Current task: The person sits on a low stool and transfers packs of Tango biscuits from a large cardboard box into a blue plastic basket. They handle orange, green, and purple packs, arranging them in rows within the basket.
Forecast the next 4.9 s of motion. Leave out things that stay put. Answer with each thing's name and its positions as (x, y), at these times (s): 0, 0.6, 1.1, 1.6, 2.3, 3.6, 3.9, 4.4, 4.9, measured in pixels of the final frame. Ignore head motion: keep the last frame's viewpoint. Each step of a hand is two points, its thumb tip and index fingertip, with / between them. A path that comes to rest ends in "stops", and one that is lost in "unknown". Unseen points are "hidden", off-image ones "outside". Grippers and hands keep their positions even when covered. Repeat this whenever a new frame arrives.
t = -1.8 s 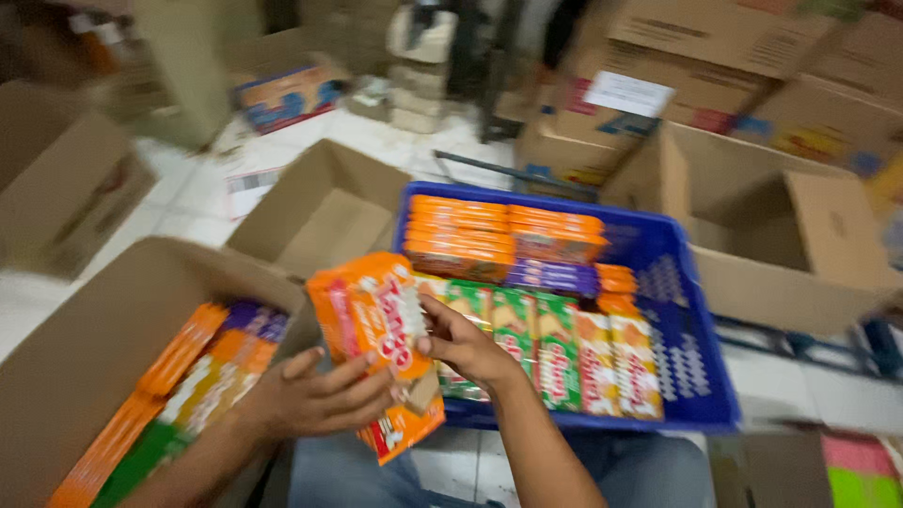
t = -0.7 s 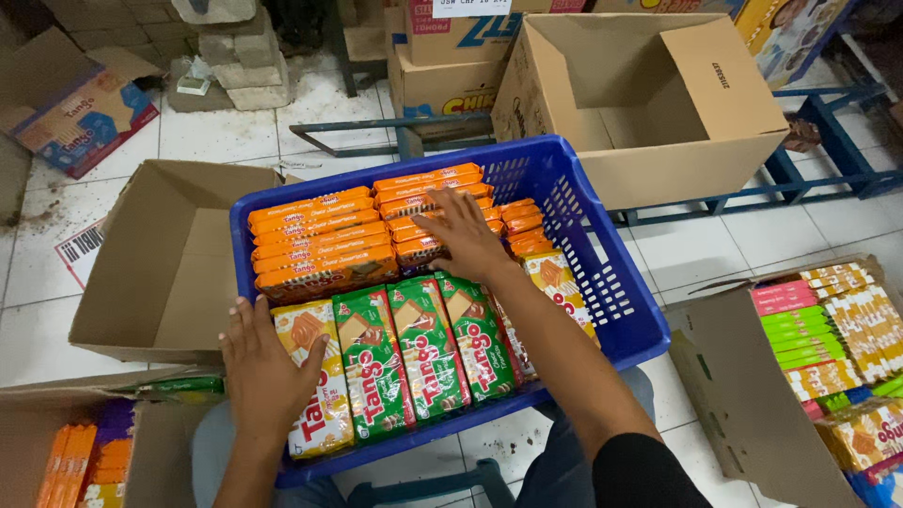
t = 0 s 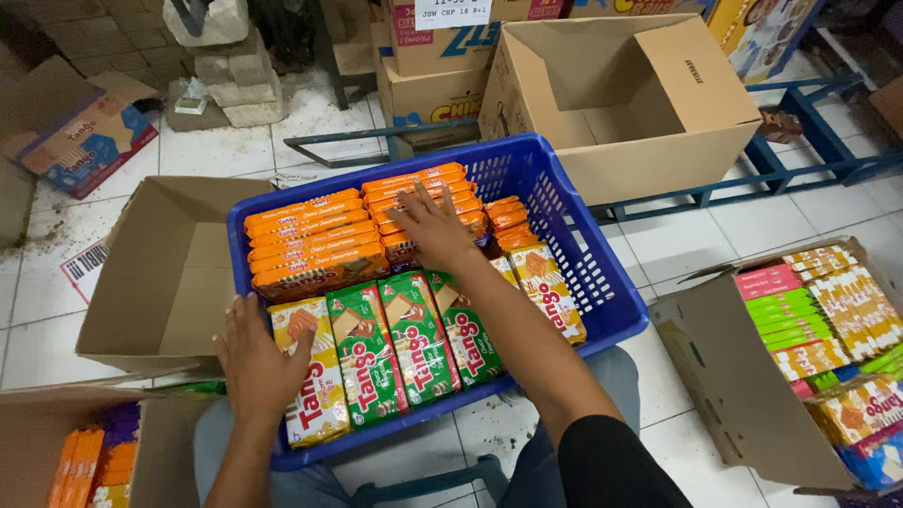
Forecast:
bunch of orange Tango packs: (79, 466) (79, 466) (79, 466) (79, 466) (82, 494) outside (3, 500) outside outside
left hand: (309, 329)/(251, 299) (242, 452)/(212, 420) outside outside (103, 470)/(53, 475) outside outside outside outside
right hand: (422, 256)/(391, 213) outside/(240, 462) outside outside outside outside outside outside outside

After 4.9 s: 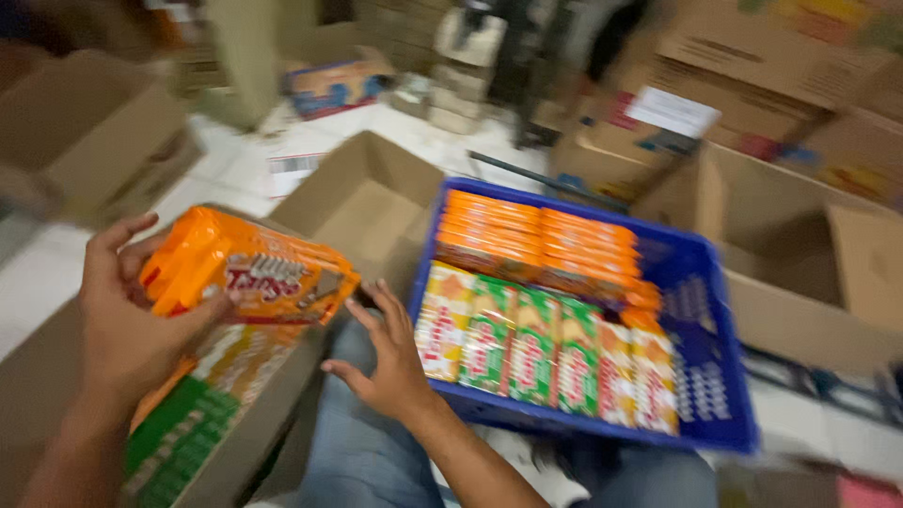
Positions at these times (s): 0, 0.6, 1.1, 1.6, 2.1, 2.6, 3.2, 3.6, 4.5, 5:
bunch of orange Tango packs: (251, 271) (629, 351) (624, 368) (643, 371) (650, 372) (673, 343) (621, 369) (610, 366) (621, 368) (621, 368)
bunch of orange Tango packs: (162, 392) (162, 392) (162, 392) (162, 392) (162, 392) (162, 392) (162, 392) (162, 392) (162, 392) (134, 390)
left hand: (232, 303)/(155, 224) (594, 349)/(548, 270) (574, 405)/(566, 369) (579, 402)/(566, 375) (580, 402)/(567, 376) (578, 405)/(569, 377) (579, 403)/(569, 377) (579, 403)/(568, 376) (302, 463)/(330, 408) (155, 386)/(179, 360)
right hand: (326, 365)/(348, 302) (639, 363)/(660, 303) (630, 361)/(640, 354) (617, 366)/(643, 355) (612, 359)/(664, 340) (687, 355)/(666, 322) (647, 360)/(660, 337) (623, 377)/(638, 365) (338, 354)/(329, 320) (259, 375)/(255, 357)

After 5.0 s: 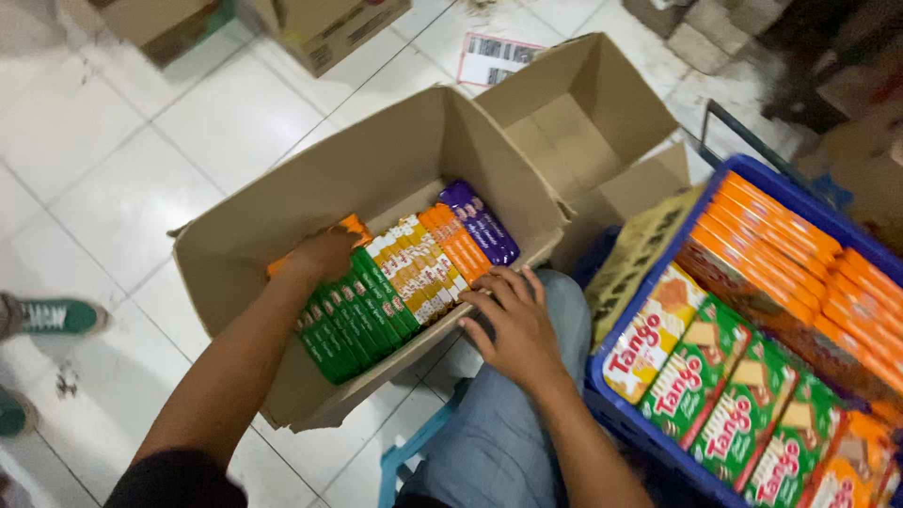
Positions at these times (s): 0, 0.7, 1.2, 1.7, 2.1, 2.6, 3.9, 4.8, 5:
bunch of orange Tango packs: (319, 246) (304, 255) (294, 239) (499, 193) (883, 472) outside outside outside outside
left hand: (341, 257)/(362, 237) (363, 247)/(368, 233) (313, 260)/(286, 208) (427, 203)/(361, 168) (808, 500)/(789, 434) outside outside outside outside
right hand: (460, 319)/(461, 298) (447, 305)/(447, 287) (452, 319)/(453, 298) (564, 365)/(586, 329) outside outside outside outside outside

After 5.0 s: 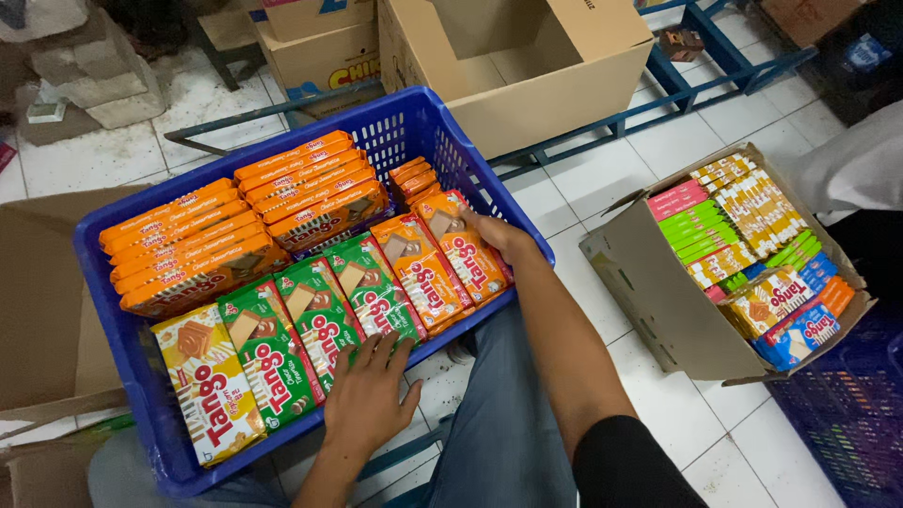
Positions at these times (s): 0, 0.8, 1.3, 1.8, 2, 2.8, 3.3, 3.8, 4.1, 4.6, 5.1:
bunch of purple Tango packs: (12, 492) (12, 492) (12, 492) (12, 492) (12, 492) (12, 492) (17, 487) outside outside (68, 376) (432, 249)
left hand: (420, 381)/(411, 339) (415, 373)/(402, 336) (415, 382)/(404, 344) outside outside outside outside outside outside outside (408, 353)/(355, 288)
right hand: (458, 208)/(456, 235) (442, 232)/(452, 240) (443, 221)/(465, 219) (450, 217)/(453, 208) (390, 246)/(386, 243) outside outside outside outside outside/(227, 463) (434, 247)/(441, 206)

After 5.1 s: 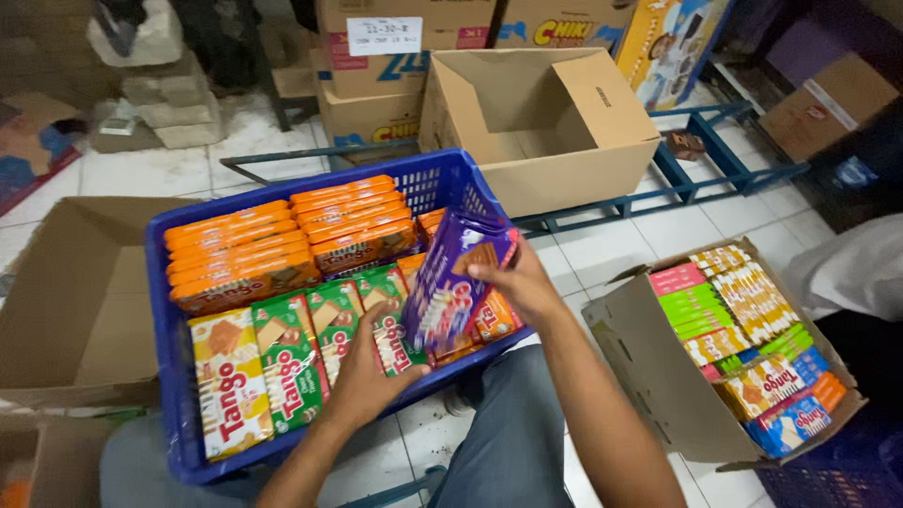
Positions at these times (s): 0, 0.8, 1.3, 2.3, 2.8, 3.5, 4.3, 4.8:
bunch of purple Tango packs: (459, 282) (441, 181) (450, 182) stops
bunch of orange Tango packs: (14, 494) (14, 494) (14, 494) (14, 494) (14, 494) (60, 485) (26, 487) outside
left hand: (428, 367)/(390, 304) (413, 366)/(400, 327) (411, 366)/(399, 327) (250, 505)/(240, 489) outside (96, 501)/(84, 465) outside/(28, 468) outside
right hand: (467, 274)/(476, 242) (449, 187)/(446, 133) (459, 180)/(461, 140) (198, 443)/(128, 439) outside outside outside outside

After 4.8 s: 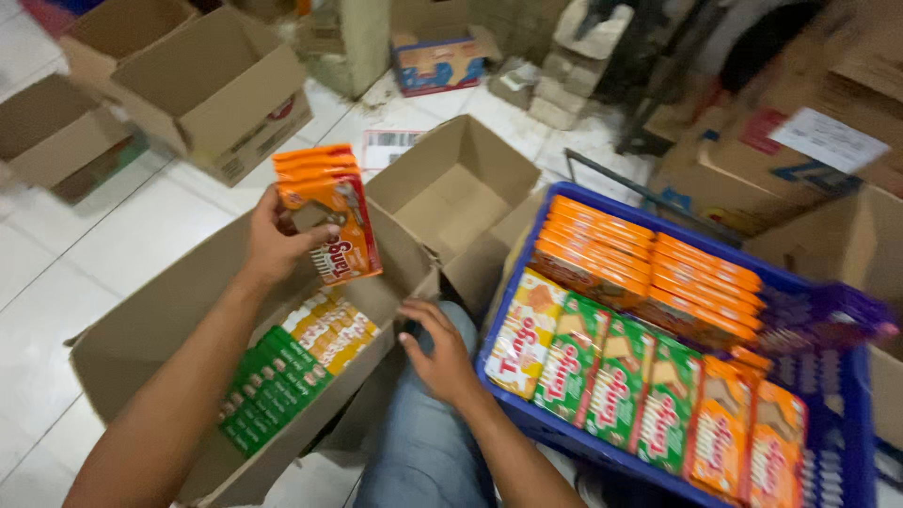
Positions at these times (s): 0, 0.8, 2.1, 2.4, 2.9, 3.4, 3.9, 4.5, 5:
bunch of orange Tango packs: (327, 212) (829, 403) (833, 347) (852, 354) (852, 353) (836, 388) (839, 363) (822, 364) (825, 351)
left hand: (345, 230)/(314, 186) (848, 434)/(800, 357) (706, 439)/(727, 401) (708, 440)/(727, 402) (706, 440)/(727, 403) (722, 446)/(729, 402) (713, 445)/(725, 402) (716, 443)/(726, 399) (704, 436)/(735, 390)
right hand: (403, 333)/(398, 307) (827, 486)/outside (790, 353)/(876, 374) (801, 361)/outside (802, 356)/outside (832, 405)/(849, 414) (830, 369)/(818, 379) (811, 380)/(800, 383) (808, 387)/(808, 368)

